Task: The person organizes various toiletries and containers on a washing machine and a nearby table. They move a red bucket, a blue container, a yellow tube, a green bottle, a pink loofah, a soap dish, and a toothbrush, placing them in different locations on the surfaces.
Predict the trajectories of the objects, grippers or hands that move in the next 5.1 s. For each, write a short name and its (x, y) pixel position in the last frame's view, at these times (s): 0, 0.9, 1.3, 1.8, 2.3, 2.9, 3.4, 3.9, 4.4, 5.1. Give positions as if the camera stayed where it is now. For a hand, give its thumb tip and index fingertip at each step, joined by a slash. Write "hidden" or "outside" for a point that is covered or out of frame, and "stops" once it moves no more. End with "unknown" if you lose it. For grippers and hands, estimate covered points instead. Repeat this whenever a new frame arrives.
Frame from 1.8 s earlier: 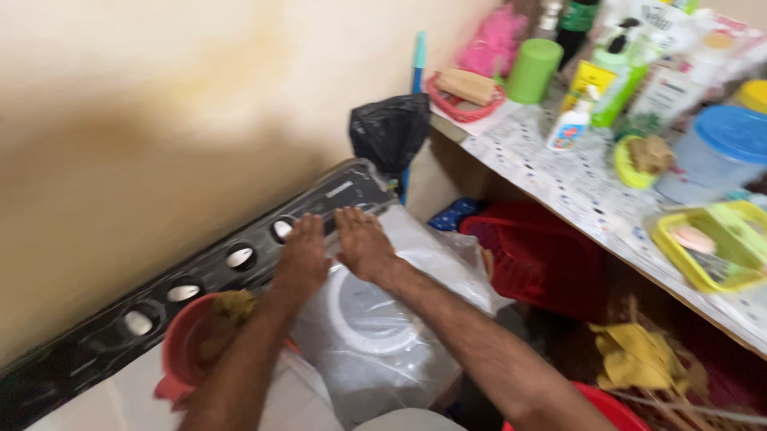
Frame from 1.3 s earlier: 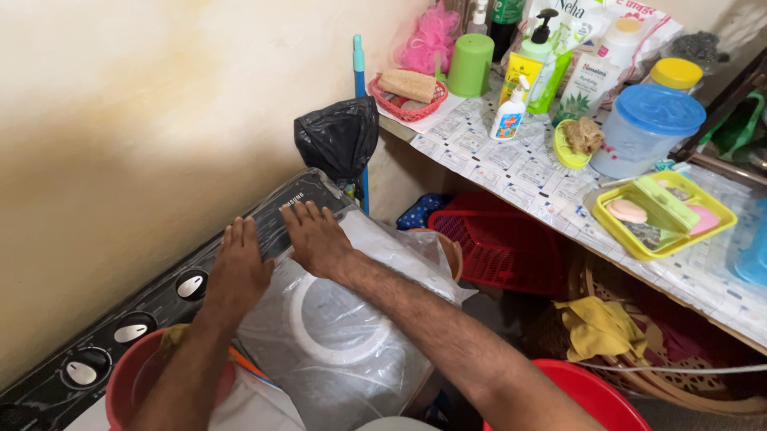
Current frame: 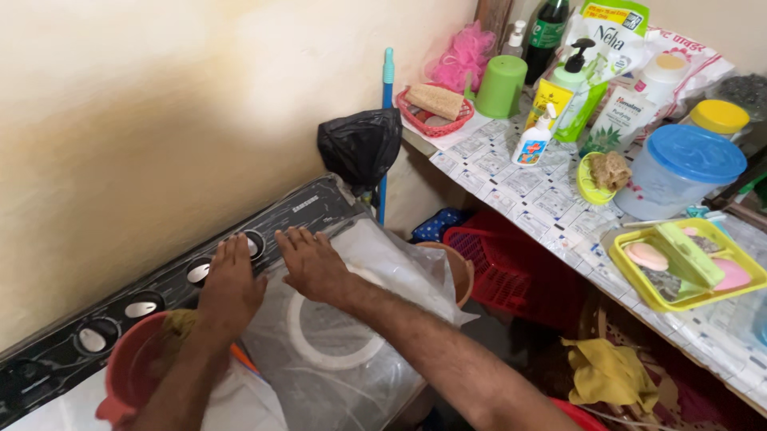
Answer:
red plastic mug with rag: (146, 363) (161, 357) (131, 377) outside outside outside hidden hidden hidden hidden
left hand: (266, 278)/(240, 236) (140, 332)/(138, 342) (119, 355)/(125, 352) outside outside (79, 327)/(52, 287) (292, 269)/(286, 226) (390, 242)/(388, 201) (409, 229)/(405, 195) (414, 216)/(412, 179)
right hand: (285, 282)/(281, 233) (187, 316)/(184, 305) (165, 315)/(164, 311) (23, 407)/(27, 402) outside (95, 334)/(71, 288) (298, 267)/(292, 227) (397, 238)/(394, 203) (412, 234)/(416, 195) (417, 217)/(422, 177)

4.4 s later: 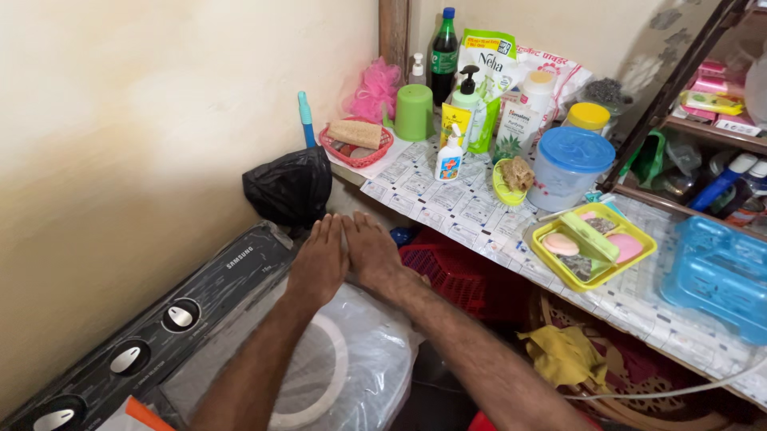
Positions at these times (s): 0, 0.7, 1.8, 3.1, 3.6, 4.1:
red plastic basin: (485, 423) (485, 423) (485, 423) (485, 423) outside outside
left hand: (344, 249)/(334, 217) (347, 235)/(337, 201) (428, 232)/(415, 201) (528, 356)/(536, 313) outside/(532, 397) (490, 425)/(487, 371)
right hand: (349, 253)/(344, 215) (351, 235)/(346, 197) (451, 245)/(443, 211) (537, 420)/(552, 382) outside outside

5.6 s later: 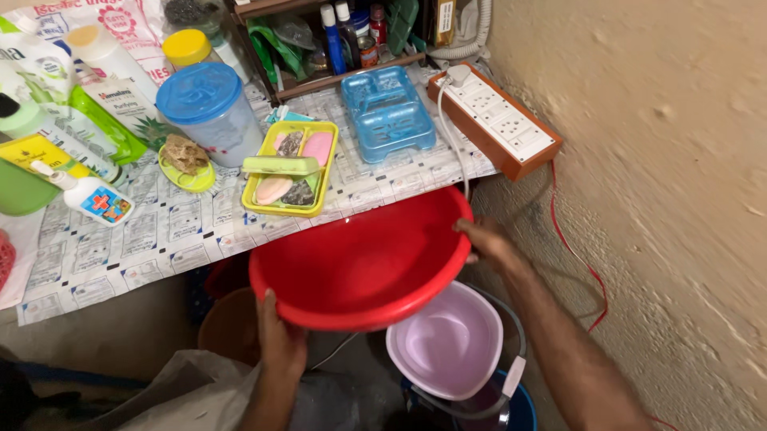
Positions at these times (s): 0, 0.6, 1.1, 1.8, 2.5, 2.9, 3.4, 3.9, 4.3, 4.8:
red plastic basin: (362, 261) (334, 214) stops
left hand: (270, 292)/(271, 275) (380, 270)/(380, 263) (320, 196)/(286, 148) (303, 173)/(268, 123) (280, 147)/(240, 88) (239, 106)/(182, 38) (215, 22)/outside outside outside outside
right hand: (458, 224)/(458, 239) (433, 270)/(441, 232) (335, 198)/(339, 144) (326, 179)/(315, 123) (306, 135)/(299, 77) (243, 92)/(229, 27) outside outside outside outside

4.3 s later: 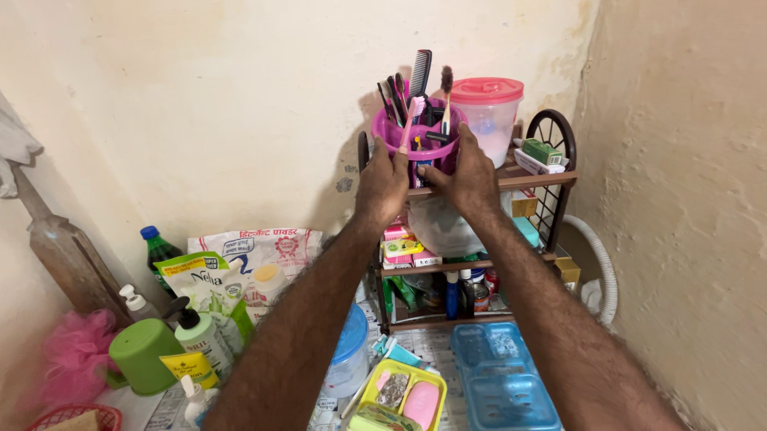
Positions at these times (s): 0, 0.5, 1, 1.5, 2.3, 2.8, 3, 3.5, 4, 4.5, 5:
clear container with blue lid: (349, 350) (349, 350) (331, 350) (334, 348) (244, 388) outside hidden hidden hidden hidden hidden
left hand: (401, 151)/(375, 139) (355, 208)/(338, 179) (310, 341)/(304, 339) (316, 345)/(307, 342) (224, 409)/(202, 383) outside unknown
right hand: (418, 174)/(461, 124) (397, 221)/(409, 190) (343, 381)/(336, 309) (342, 382)/(350, 305) (275, 418)/(256, 334) outside unknown

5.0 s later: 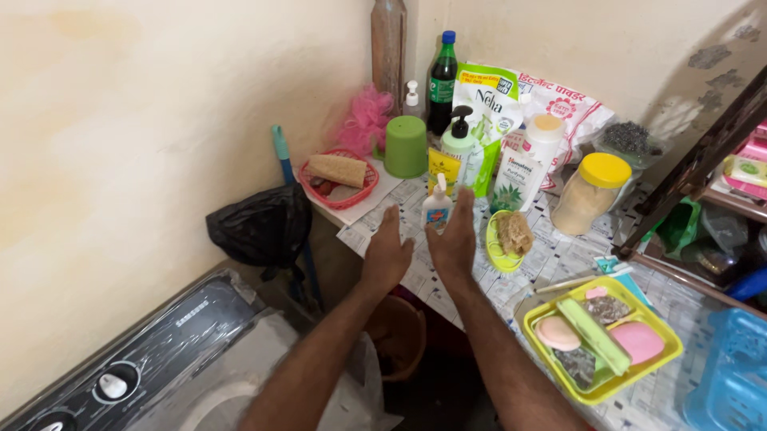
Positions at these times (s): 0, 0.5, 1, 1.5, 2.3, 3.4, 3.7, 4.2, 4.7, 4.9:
small white pump bottle: (437, 210) (434, 208) (420, 207) (213, 324) outside outside stops
yellow tube with green cap: (443, 169) (443, 169) (443, 169) (443, 169) (443, 169) (443, 169) (443, 169) (435, 169) (287, 266) (215, 315)
left hand: (412, 241)/(392, 205) (428, 220)/(414, 193) (423, 218)/(413, 208) (230, 326)/(209, 315) outside/(97, 430) (393, 298)/(367, 256) (424, 246)/(394, 224) (379, 261)/(350, 245) (298, 282)/(261, 273) (234, 320)/(194, 324)
right hand: (427, 225)/(464, 189) (445, 225)/(464, 197) (422, 223)/(427, 207) (232, 338)/(228, 310) outside/(124, 400) (389, 236)/(416, 205) (430, 205)/(464, 183) (428, 187)/(451, 182) (295, 284)/(305, 261) (237, 327)/(250, 307)

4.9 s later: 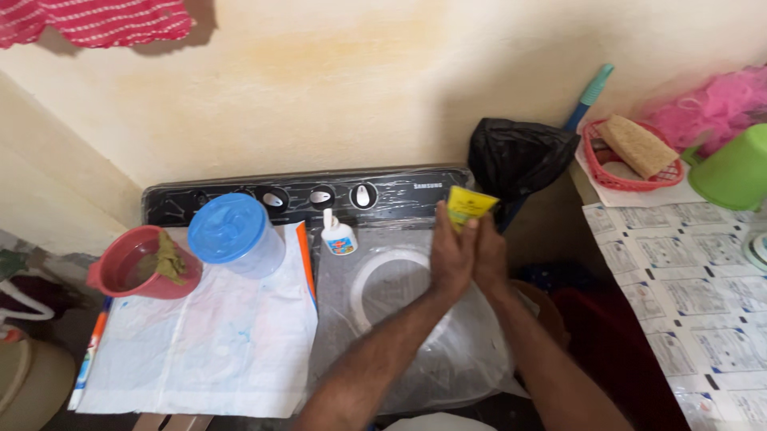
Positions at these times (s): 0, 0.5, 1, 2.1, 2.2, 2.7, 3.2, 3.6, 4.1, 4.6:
yellow tube with green cap: (467, 208) (386, 221) (385, 221) (376, 220) stops
pale green bottle with black pump: (759, 247) (759, 247) (759, 247) (759, 247) (759, 247) (759, 247) outside outside (579, 203) (449, 204)
left hand: (475, 222)/(439, 203) (394, 231)/(366, 218) (402, 246)/(370, 232) (565, 254)/(556, 215) (593, 263)/(584, 222) (720, 279)/(707, 234) (656, 251)/(641, 214) (604, 254)/(583, 219) (541, 228)/(516, 200) (454, 214)/(428, 198)
right hand: (459, 227)/(475, 220) (389, 233)/(398, 223) (391, 243)/(405, 216) (646, 256)/(692, 245) (697, 267)/(755, 258) outside outside (756, 229)/outside (549, 226)/(579, 214) (442, 231)/(455, 209)

